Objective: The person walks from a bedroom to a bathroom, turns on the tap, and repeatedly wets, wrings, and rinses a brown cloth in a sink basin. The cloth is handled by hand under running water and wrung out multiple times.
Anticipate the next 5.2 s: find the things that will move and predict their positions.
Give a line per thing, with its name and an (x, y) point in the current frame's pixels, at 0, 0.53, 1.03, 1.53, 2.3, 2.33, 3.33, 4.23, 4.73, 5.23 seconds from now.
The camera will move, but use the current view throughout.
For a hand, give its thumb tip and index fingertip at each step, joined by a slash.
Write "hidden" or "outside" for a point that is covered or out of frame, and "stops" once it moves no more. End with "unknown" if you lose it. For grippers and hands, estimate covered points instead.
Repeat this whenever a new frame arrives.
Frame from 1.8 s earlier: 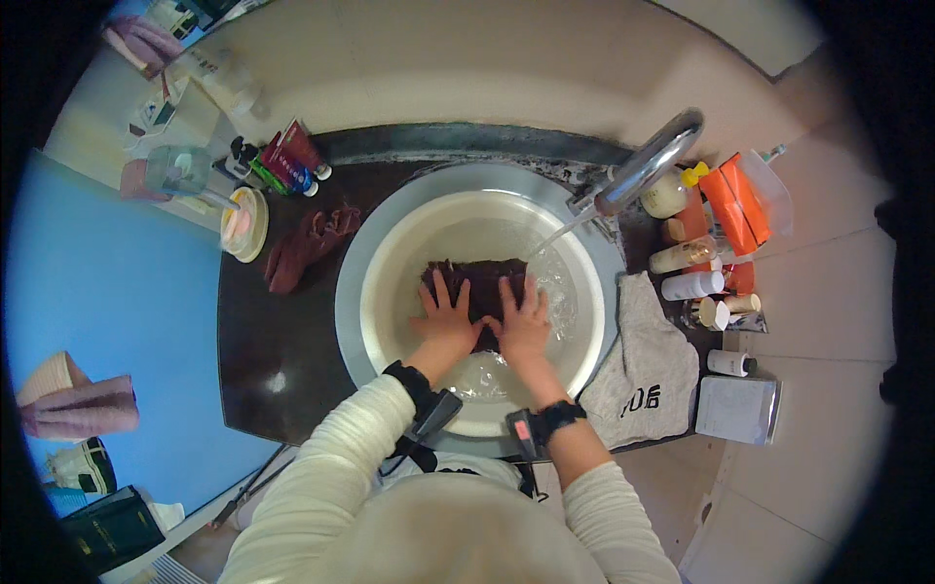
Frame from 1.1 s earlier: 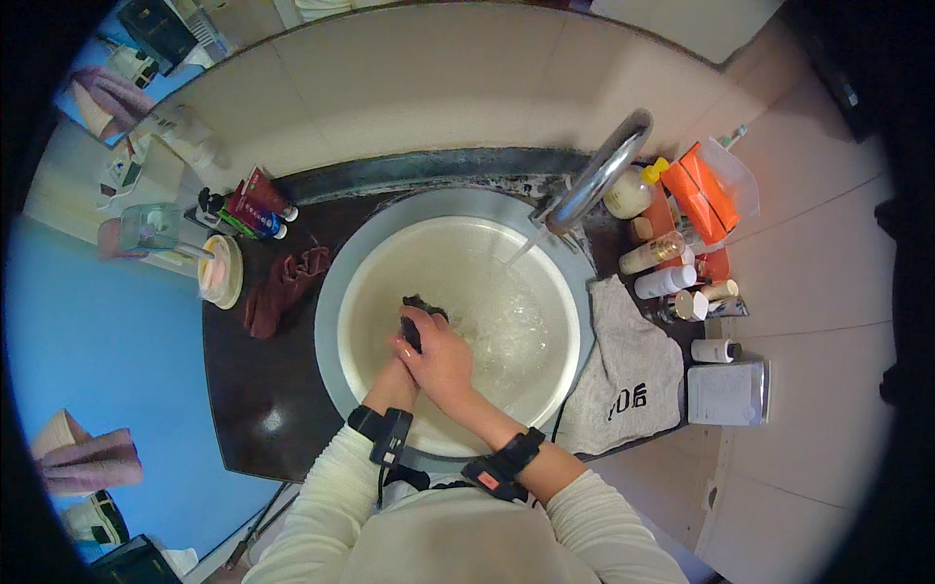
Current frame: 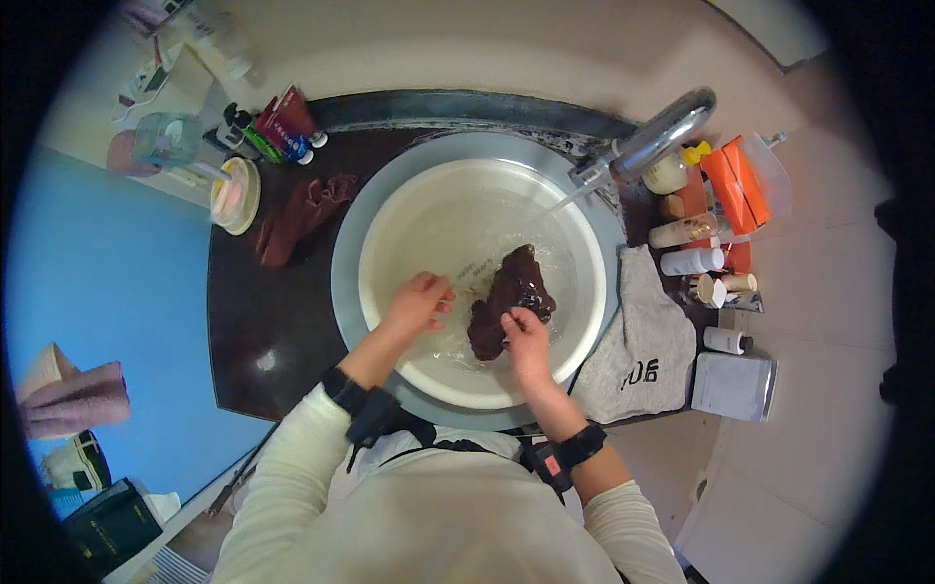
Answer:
dark brown wet cloth: (513, 296) (501, 301) (553, 282) (638, 271) (487, 274) (487, 272) (480, 283) (483, 291) (477, 281) (486, 312)
left hand: (446, 278)/(447, 286) (439, 290)/(432, 279) (477, 283)/(473, 285) (424, 261)/(413, 260) (464, 270)/(460, 251) (460, 264)/(458, 249) (455, 267)/(458, 249) (459, 258)/(452, 260) (474, 263)/(488, 267) (470, 289)/(461, 269)
right hand: (506, 315)/(504, 311) (573, 303)/(564, 299) (623, 269)/(621, 245) (849, 329)/(854, 280) (505, 291)/(504, 257) (500, 289)/(501, 257) (493, 302)/(488, 273) (504, 283)/(498, 258) (483, 272)/(489, 262) (503, 285)/(504, 268)

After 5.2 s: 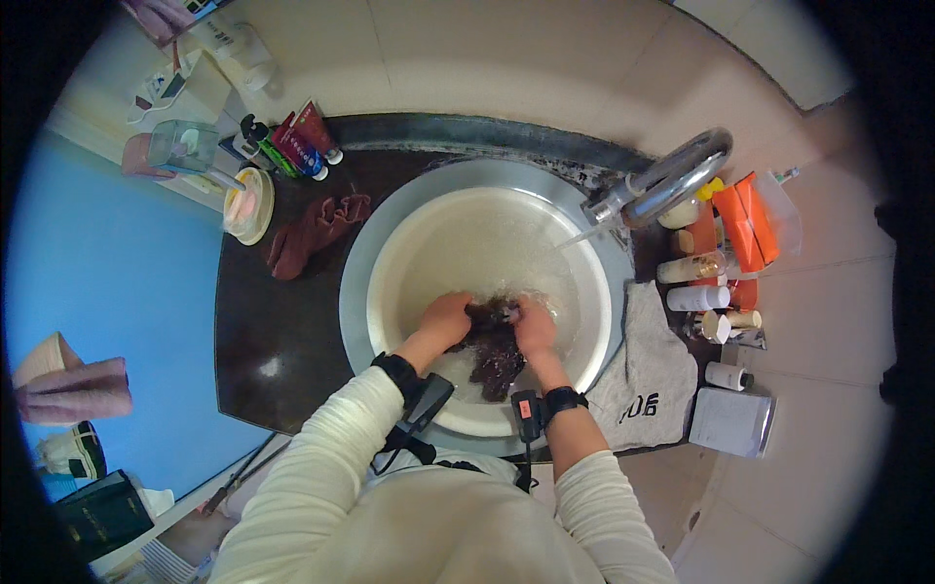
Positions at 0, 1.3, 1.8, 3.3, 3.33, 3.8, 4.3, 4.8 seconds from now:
dark brown wet cloth: (491, 339) (506, 330) (495, 327) (495, 298) (497, 298) (483, 298) stops
left hand: (477, 315)/(469, 295) (486, 338)/(474, 332) (492, 288)/(503, 290) (483, 305)/(469, 277) (483, 305)/(472, 279) (483, 283)/(495, 282) (448, 302)/(443, 273) (473, 288)/(483, 286)
right hand: (510, 313)/(511, 296) (517, 325)/(521, 312) (499, 288)/(502, 293) (505, 325)/(528, 307) (501, 332)/(522, 311) (459, 319)/(464, 307) (516, 318)/(530, 292) (459, 308)/(465, 295)

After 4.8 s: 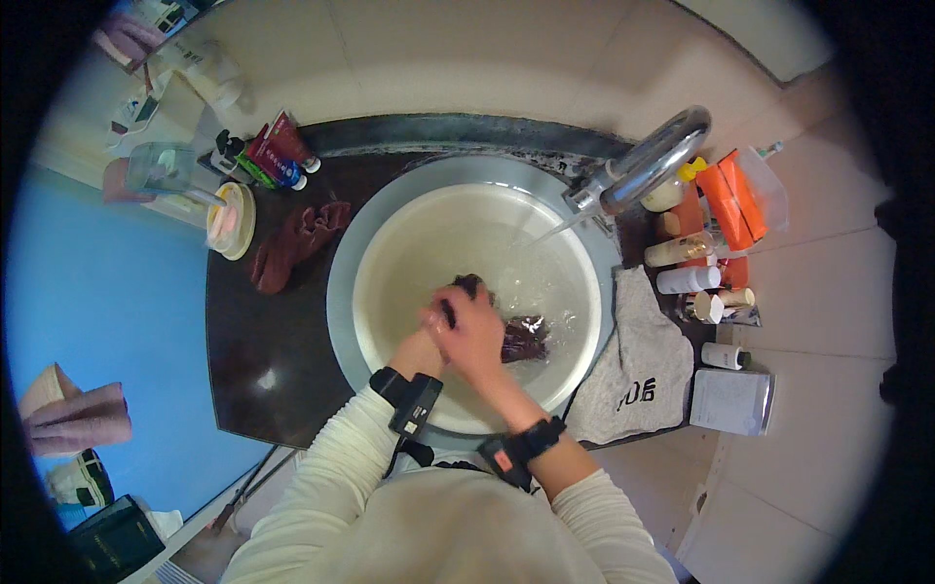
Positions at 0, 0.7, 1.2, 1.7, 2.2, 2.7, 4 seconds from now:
dark brown wet cloth: (470, 302) (473, 297) (473, 327) (465, 306) (530, 330) (454, 291) (458, 284)
left hand: (460, 286)/(470, 283) (449, 279)/(454, 277) (461, 281)/(466, 285) (479, 347)/(472, 317) (502, 342)/(529, 308) (440, 287)/(447, 288) (455, 288)/(463, 279)
right hand: (446, 307)/(451, 294) (454, 324)/(459, 312) (482, 298)/(493, 297) (500, 295)/(497, 297) (516, 356)/(514, 278) (468, 329)/(462, 307) (450, 297)/(459, 291)

